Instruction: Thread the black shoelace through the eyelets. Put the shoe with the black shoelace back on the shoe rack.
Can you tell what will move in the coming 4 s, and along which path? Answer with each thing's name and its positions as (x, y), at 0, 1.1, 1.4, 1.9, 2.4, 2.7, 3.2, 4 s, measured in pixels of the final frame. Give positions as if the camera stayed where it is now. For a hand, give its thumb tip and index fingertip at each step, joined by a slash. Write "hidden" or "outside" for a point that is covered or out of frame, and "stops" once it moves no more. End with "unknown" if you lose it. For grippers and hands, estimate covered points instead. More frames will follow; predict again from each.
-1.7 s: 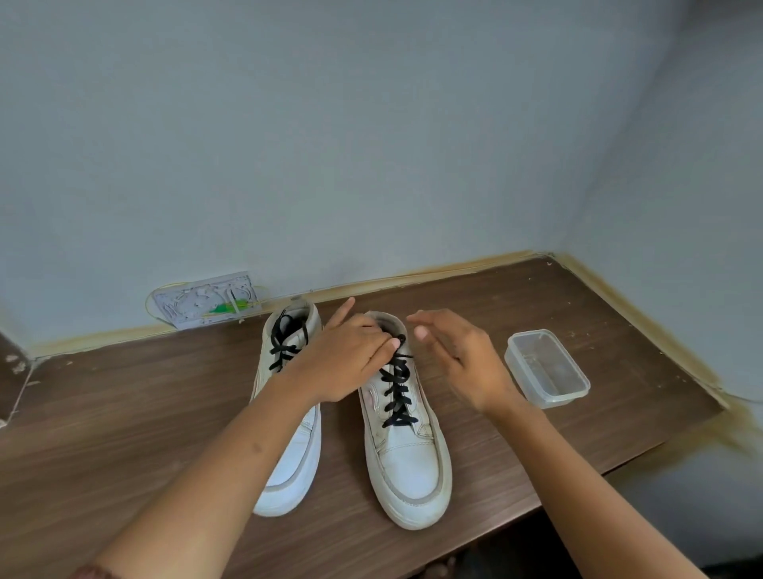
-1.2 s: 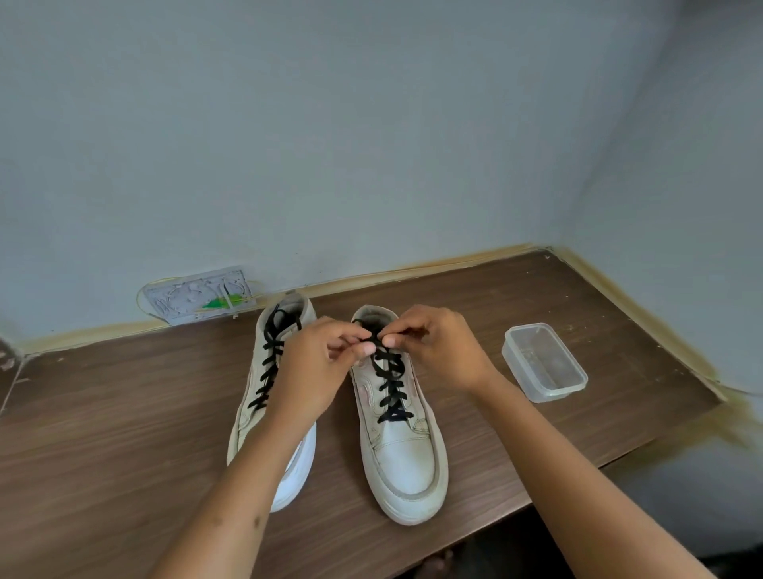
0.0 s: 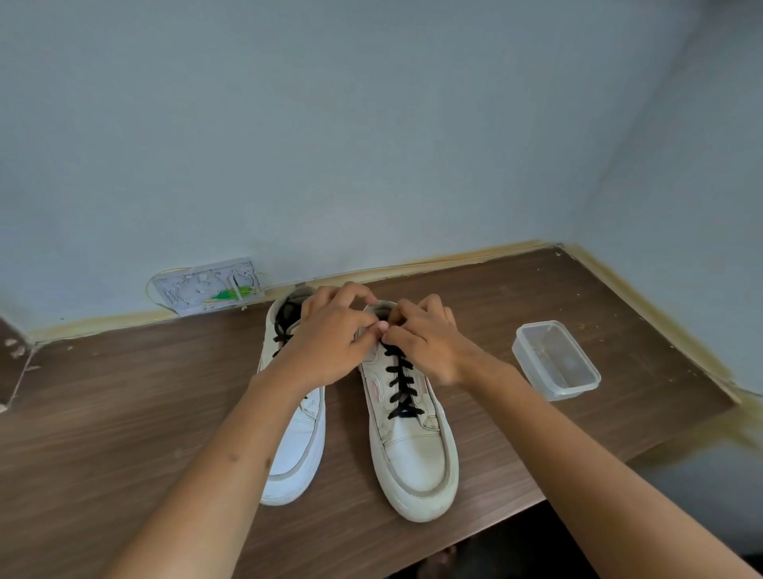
white sneaker with black laces: (408, 418) (407, 415) (407, 415) (396, 409) (384, 349) (385, 348) (385, 348) (312, 366)
white sneaker with black laces: (296, 412) (296, 412) (296, 412) (292, 425) (334, 444) (331, 440) (334, 434) (371, 453)
left hand: (385, 321)/(384, 329) (355, 296)/(395, 287) (328, 288)/(386, 319) (311, 320)/(347, 325) (301, 357)/(322, 329) (289, 366)/(293, 372) (313, 349)/(336, 320) (367, 410)/(341, 425)
right hand: (381, 323)/(391, 350) (423, 361)/(414, 349) (416, 367)/(408, 354) (416, 383)/(405, 373) (391, 397)/(380, 378) (393, 392)/(382, 376) (394, 395)/(384, 381) (394, 396)/(386, 349)

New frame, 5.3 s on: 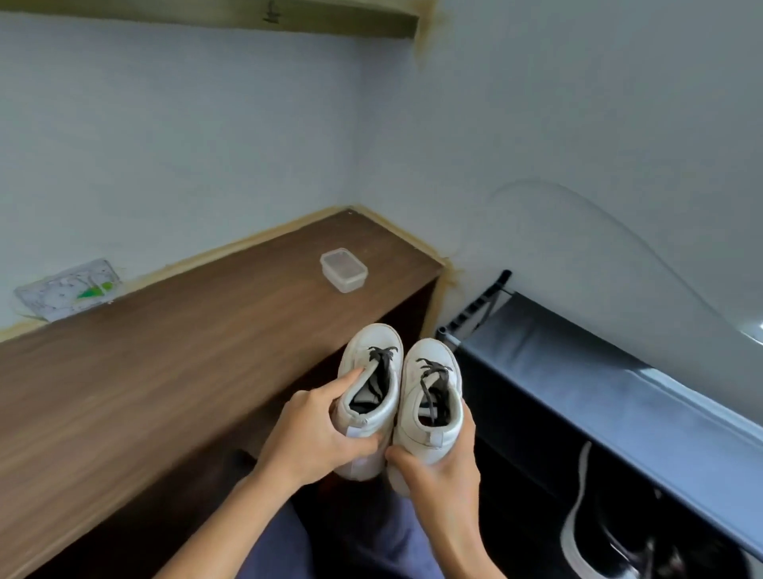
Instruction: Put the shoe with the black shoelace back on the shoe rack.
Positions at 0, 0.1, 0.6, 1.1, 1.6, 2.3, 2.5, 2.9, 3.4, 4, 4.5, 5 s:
white sneaker with black laces: (370, 394) (396, 413) (465, 413) (475, 396) (473, 392) (469, 374) (469, 374) (469, 374) (472, 391) (455, 395) (436, 390) (513, 318)
white sneaker with black laces: (427, 406) (458, 429) (517, 431) (508, 413) (507, 412) (493, 393) (493, 393) (493, 393) (501, 416) (495, 420) (502, 424) (568, 343)
left hand: (379, 442)/(369, 364) (410, 462)/(400, 380) (472, 450)/(474, 392) (482, 412)/(483, 382) (474, 412)/(469, 377) (341, 304)/(343, 274) (348, 300)/(350, 271) (417, 369)/(418, 371) (471, 412)/(465, 391) (453, 413)/(443, 401) (468, 381)/(453, 355) (510, 338)/(499, 323)
right hand: (391, 455)/(436, 388) (420, 478)/(465, 411) (480, 465)/(523, 423) (480, 414)/(520, 404) (470, 421)/(523, 418) (362, 291)/(371, 262) (362, 290)/(374, 260) (424, 373)/(420, 366) (485, 426)/(496, 423) (477, 428)/(494, 430) (486, 408)/(514, 393) (539, 353)/(564, 359)

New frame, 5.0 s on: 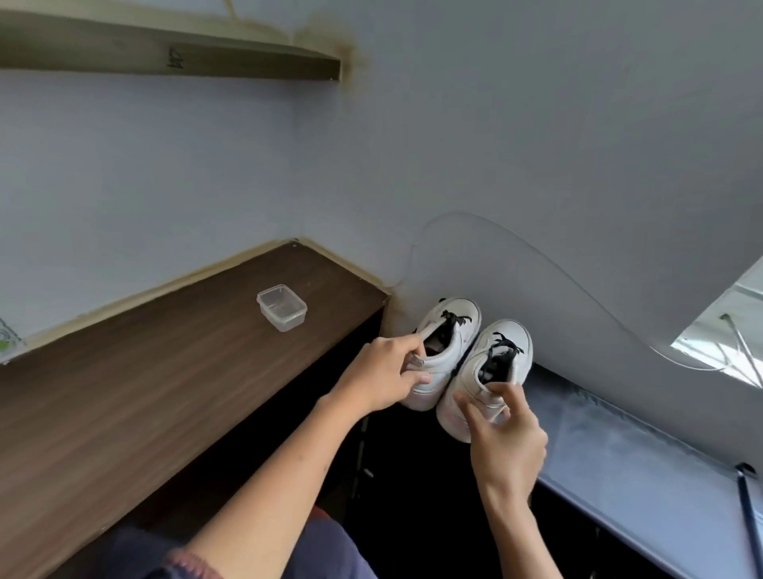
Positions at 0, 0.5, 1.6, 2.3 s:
white sneaker with black laces: (439, 352) (456, 354) (450, 357) (450, 357)
clear plastic container: (281, 307) (281, 307) (329, 276) (576, 417)
left hand: (431, 377)/(420, 362) (443, 375)/(439, 356) (319, 301)/(321, 292) (535, 444)/(543, 427)
right hand: (458, 390)/(480, 396) (467, 388)/(497, 373) (333, 299)/(325, 288) (568, 442)/(570, 435)

